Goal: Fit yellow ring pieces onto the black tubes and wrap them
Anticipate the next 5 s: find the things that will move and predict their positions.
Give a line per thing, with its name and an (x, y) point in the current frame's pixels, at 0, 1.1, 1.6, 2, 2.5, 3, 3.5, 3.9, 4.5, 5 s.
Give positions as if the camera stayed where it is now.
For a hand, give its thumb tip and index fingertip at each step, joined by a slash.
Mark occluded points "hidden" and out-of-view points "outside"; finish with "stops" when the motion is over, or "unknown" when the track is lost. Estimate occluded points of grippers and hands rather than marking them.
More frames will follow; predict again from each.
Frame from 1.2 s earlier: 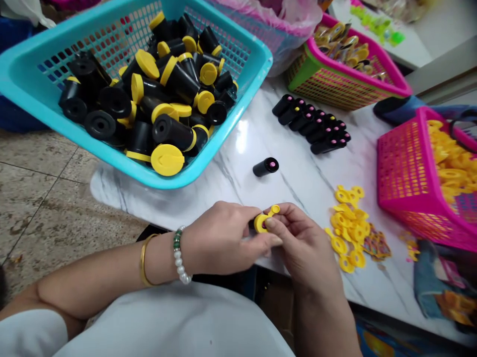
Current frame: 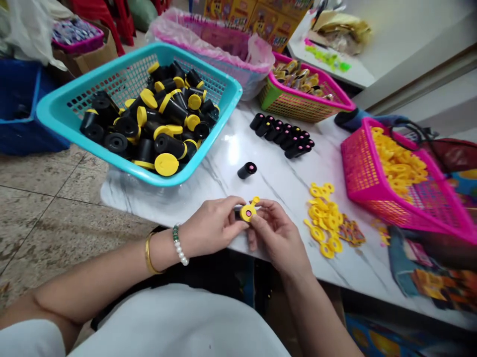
black tube: (240, 213) hidden (222, 211) (220, 208) (158, 136) hidden hidden hidden hidden hidden
yellow ring lid: (248, 212) hidden (228, 208) (225, 204) hidden hidden hidden hidden hidden hidden
black tube: (247, 171) (247, 171) (247, 171) (247, 171) (247, 171) (247, 171) (233, 206) (228, 209) (233, 206) (233, 210)
yellow ring lid: hidden hidden (258, 183) (256, 184) (274, 186) (272, 179) (250, 203) (236, 209) stops
yellow ring lid: hidden hidden (292, 211) hidden hidden hidden (280, 185) stops
right hand: (253, 214)/(254, 208) (326, 230)/(324, 231) (288, 211)/(288, 193) (269, 198)/(260, 183) (277, 187)/(273, 178) (275, 174)/(277, 177) (250, 196)/(254, 199) (235, 200)/(241, 204) (236, 197)/(241, 204) (251, 196)/(248, 203)

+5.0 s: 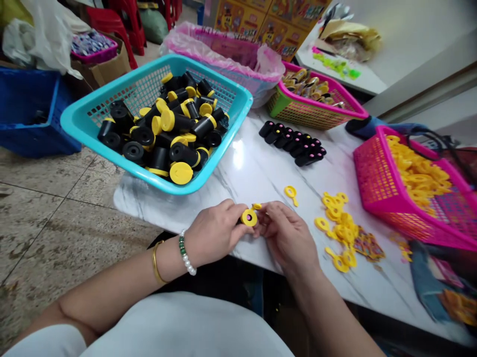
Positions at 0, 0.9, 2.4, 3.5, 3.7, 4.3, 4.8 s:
black tube: (243, 217) (248, 225) (247, 221) (241, 230) (237, 229) (241, 229) (170, 151)
yellow ring lid: (250, 217) (250, 225) (251, 223) (250, 230) (244, 231) (248, 230) (172, 136)
left hand: (249, 227)/(246, 220) (255, 244)/(242, 228) (251, 221)/(245, 236) (236, 234)/(246, 233) (236, 233)/(246, 227) (242, 237)/(244, 232) (195, 148)/(187, 119)
right hand: (263, 203)/(259, 211) (246, 218)/(251, 217) (248, 213)/(253, 221) (251, 232)/(256, 227) (249, 235)/(255, 225) (248, 231)/(253, 231) (296, 207)/(289, 200)

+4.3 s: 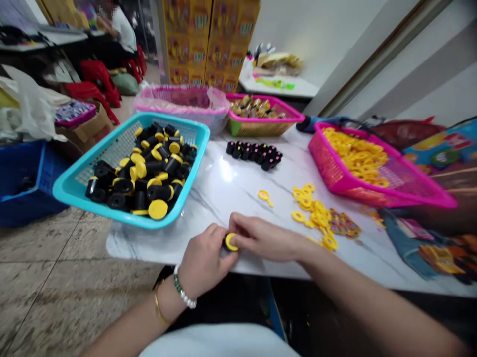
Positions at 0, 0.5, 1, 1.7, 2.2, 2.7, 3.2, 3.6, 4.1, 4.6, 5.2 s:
black tube: (227, 243) (147, 196) hidden hidden hidden hidden hidden hidden hidden hidden hidden
yellow ring lid: (232, 242) (148, 185) hidden hidden hidden hidden hidden hidden hidden hidden hidden
bunch of black tubes: (254, 154) (254, 154) (254, 154) (257, 154) (258, 156) (257, 158) (259, 158) (257, 158) (257, 167) (255, 168) (249, 173)
left hand: (229, 250)/(230, 246) (164, 190)/(154, 172) (266, 187)/(255, 160) (244, 166)/(233, 123) (249, 168)/(246, 133) (251, 170)/(246, 137) (251, 145)/(239, 133) (248, 142)/(243, 143) (255, 149)/(247, 161) (260, 166)/(254, 160) (253, 171)/(251, 165)
right hand: (230, 243)/(234, 242) (269, 210)/(263, 205) (275, 153)/(287, 140) (265, 170)/(282, 134) (275, 144)/(265, 141) (269, 145)/(263, 142) (266, 178)/(285, 141) (258, 176)/(278, 143) (253, 180)/(261, 158) (251, 179)/(254, 160) (242, 181)/(246, 166)

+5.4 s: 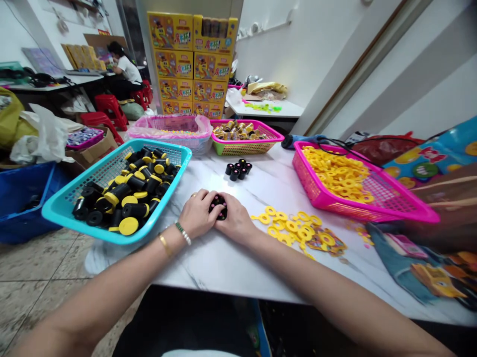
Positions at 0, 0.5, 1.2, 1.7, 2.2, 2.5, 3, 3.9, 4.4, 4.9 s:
bunch of black tubes: (218, 207) (210, 220) stops
black tube: hidden hidden (191, 240) (193, 234) (170, 320) (187, 325) (184, 342) outside (166, 327) (168, 305)
small colored candy beads: hidden hidden (175, 298) (168, 297) (164, 316) (162, 330) outside stops
left hand: (219, 205)/(219, 196) (207, 216)/(204, 200) (161, 288)/(165, 306) (180, 285)/(190, 291) (180, 294)/(188, 307) (178, 316)/(181, 317) (156, 308)/(162, 305) outside/(182, 344) (165, 330)/(167, 309) (167, 307)/(175, 298)
right hand: (212, 216)/(214, 197) (207, 233)/(212, 205) (227, 309)/(218, 288) (200, 250)/(186, 246) (181, 330)/(169, 309) (190, 337)/(185, 315) (190, 346)/(183, 332) outside/(179, 333) (168, 344)/(173, 314) outside

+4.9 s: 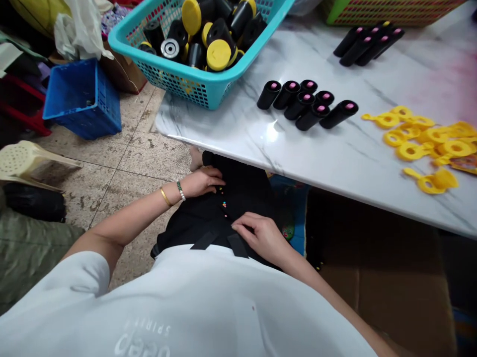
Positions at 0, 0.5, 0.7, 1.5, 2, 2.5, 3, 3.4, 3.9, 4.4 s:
black tube: (220, 189) (221, 194) (222, 196) (225, 206) (214, 207) (213, 213) (207, 219) (197, 206) (202, 211) (215, 202)
left hand: (219, 191)/(226, 187) (225, 200)/(226, 203) (227, 206)/(228, 210) (224, 212)/(231, 209) (212, 215)/(220, 205) (212, 220)/(215, 210) (209, 224)/(213, 219) (200, 211)/(208, 200) (204, 215)/(213, 206) (211, 209)/(217, 199)
right hand: (236, 224)/(233, 232) (234, 220)/(233, 229) (234, 221)/(233, 230) (237, 227)/(231, 226) (229, 217)/(223, 221) (231, 215)/(230, 216) (227, 225)/(220, 228) (227, 227)/(226, 230) (220, 216)/(220, 221) (224, 224)/(223, 220)

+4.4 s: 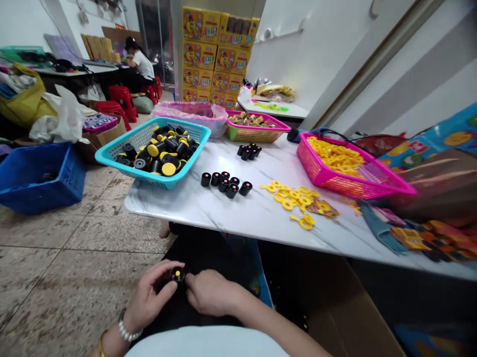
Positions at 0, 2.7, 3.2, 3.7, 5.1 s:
black tube: (177, 275) hidden hidden (210, 210) (215, 204)
right hand: (189, 300)/(189, 296) (211, 148)/(214, 152) unknown

